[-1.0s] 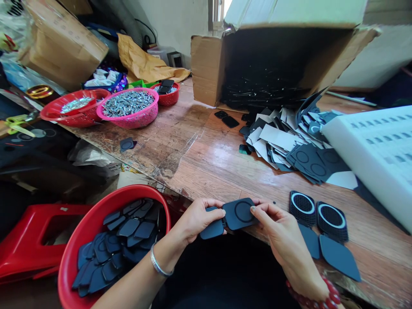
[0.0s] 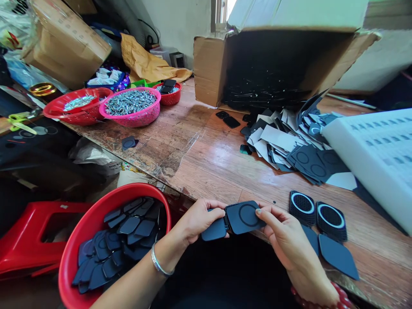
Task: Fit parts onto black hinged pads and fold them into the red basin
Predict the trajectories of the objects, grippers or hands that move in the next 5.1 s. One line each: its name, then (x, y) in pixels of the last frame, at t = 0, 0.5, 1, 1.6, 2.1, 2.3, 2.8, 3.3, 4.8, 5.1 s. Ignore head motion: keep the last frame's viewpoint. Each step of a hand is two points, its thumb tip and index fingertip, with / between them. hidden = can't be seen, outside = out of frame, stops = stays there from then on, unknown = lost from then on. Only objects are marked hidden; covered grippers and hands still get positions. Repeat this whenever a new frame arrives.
black hinged pad: (227, 222) (226, 222) (226, 221) (226, 221) (226, 221) (225, 220) (220, 218) hidden (170, 154) (170, 154)
black ring-embossed cover sticker: (245, 217) (244, 216) (243, 216) (242, 215) (240, 213) (239, 213) (233, 210) hidden (176, 147) (176, 147)
left hand: (230, 215)/(234, 213) (231, 214)/(234, 212) (232, 213)/(233, 211) (230, 213)/(233, 211) (232, 212)/(234, 209) (231, 211)/(235, 207) (227, 209)/(228, 203) unknown
right hand: (256, 208)/(261, 219) (255, 206)/(258, 217) (253, 206)/(255, 215) (253, 207)/(254, 216) (254, 206)/(255, 216) (255, 206)/(255, 216) (244, 192)/(249, 201) (296, 180)/(290, 182) (242, 198)/(234, 192) (233, 200)/(229, 192)

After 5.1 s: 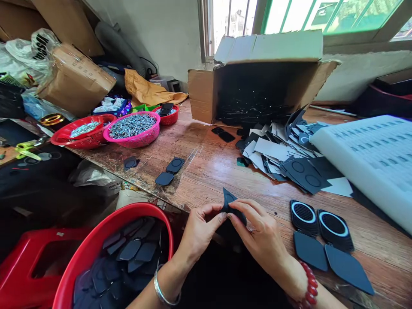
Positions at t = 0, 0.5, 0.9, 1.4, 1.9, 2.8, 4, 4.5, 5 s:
black hinged pad: (307, 233) (307, 233) (307, 233) (307, 233) (307, 233) (307, 233) (235, 208) (231, 212) (233, 216)
black ring-embossed cover sticker: (233, 225) (214, 225) (224, 239) hidden hidden hidden (269, 221) (267, 210) (265, 213)
black ring-embossed cover sticker: (230, 201) (270, 173) (191, 228) (202, 242) (208, 233) (241, 276) (232, 236) (222, 234) (208, 218)
sticker backing sheet: (232, 215) (217, 213) (227, 216) (244, 221) (249, 220) hidden hidden hidden hidden
left hand: (232, 215)/(233, 211) (214, 211)/(213, 205) (216, 212)/(210, 200) (239, 222)/(228, 205) (241, 216)/(227, 201) (291, 272)/(278, 264) (267, 226)/(257, 219) (241, 220)/(234, 191) (238, 221)/(237, 218)
right hand: (233, 214)/(229, 207) (282, 175)/(279, 178) (213, 240)/(205, 223) (244, 225)/(237, 229) (383, 267)/(406, 261) unknown

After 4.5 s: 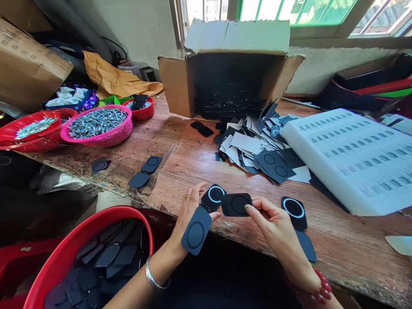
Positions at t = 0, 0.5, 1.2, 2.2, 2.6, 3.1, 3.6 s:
black hinged pad: (206, 209) (208, 212) (219, 233) stops
black ring-embossed cover sticker: (236, 204) (233, 207) (236, 224) (233, 227) stops
black ring-embossed cover sticker: (196, 231) (183, 217) (191, 223) (191, 226) (191, 228) (191, 231) (191, 233)
left hand: (215, 215)/(208, 188) (211, 217)/(211, 214) (222, 228)/(228, 227) stops
right hand: (244, 206)/(243, 212) (241, 205)/(244, 211) (240, 218)/(244, 224) (238, 220)/(243, 228) (238, 222)/(244, 230) (237, 223)/(244, 232) (239, 222)/(244, 234)

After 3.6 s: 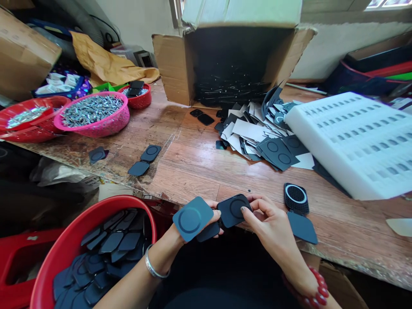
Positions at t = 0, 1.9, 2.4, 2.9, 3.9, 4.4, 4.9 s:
black hinged pad: (220, 220) hidden (130, 158) stops
black hinged pad: (299, 212) (296, 212) (255, 206) (220, 197) (197, 166) stops
black ring-embossed cover sticker: (234, 210) hidden (136, 151) stops
black ring-embossed cover sticker: (192, 218) hidden (209, 210) (202, 206) hidden hidden hidden
right hand: (241, 206)/(246, 218) (306, 223)/(305, 214) (262, 229)/(259, 208) (237, 194)/(242, 177) unknown

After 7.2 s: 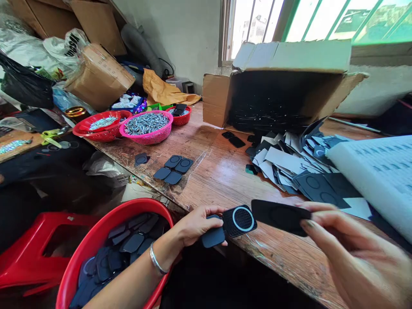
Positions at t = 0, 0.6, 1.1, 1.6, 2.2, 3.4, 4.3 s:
black hinged pad: (225, 228) (228, 239) stops
black ring-embossed cover sticker: (281, 217) (248, 235) (246, 235) (247, 235) (247, 237) (246, 234) (245, 233)
left hand: (228, 227)/(233, 216) (232, 235)/(240, 228) (232, 236)/(240, 230) (231, 236)/(240, 229) (235, 235)/(240, 231) (234, 232)/(238, 226) (235, 232)/(239, 224)
right hand: (303, 222)/(301, 231) (259, 227)/(256, 230) (255, 226)/(257, 232) (256, 227)/(259, 234) (256, 229)/(262, 239) (254, 226)/(264, 240) (256, 225)/(261, 237)

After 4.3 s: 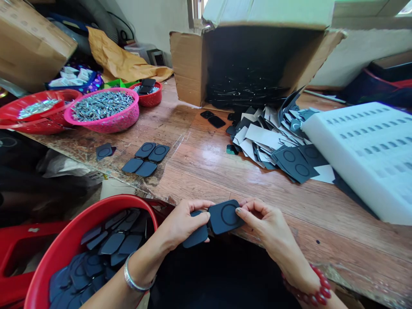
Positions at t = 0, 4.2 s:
black hinged pad: (210, 223) (122, 158)
black ring-embossed cover sticker: (226, 216) (131, 147)
left hand: (216, 217)/(220, 208) (227, 184)/(230, 183)
right hand: (236, 208)/(242, 218) (350, 224)/(333, 212)

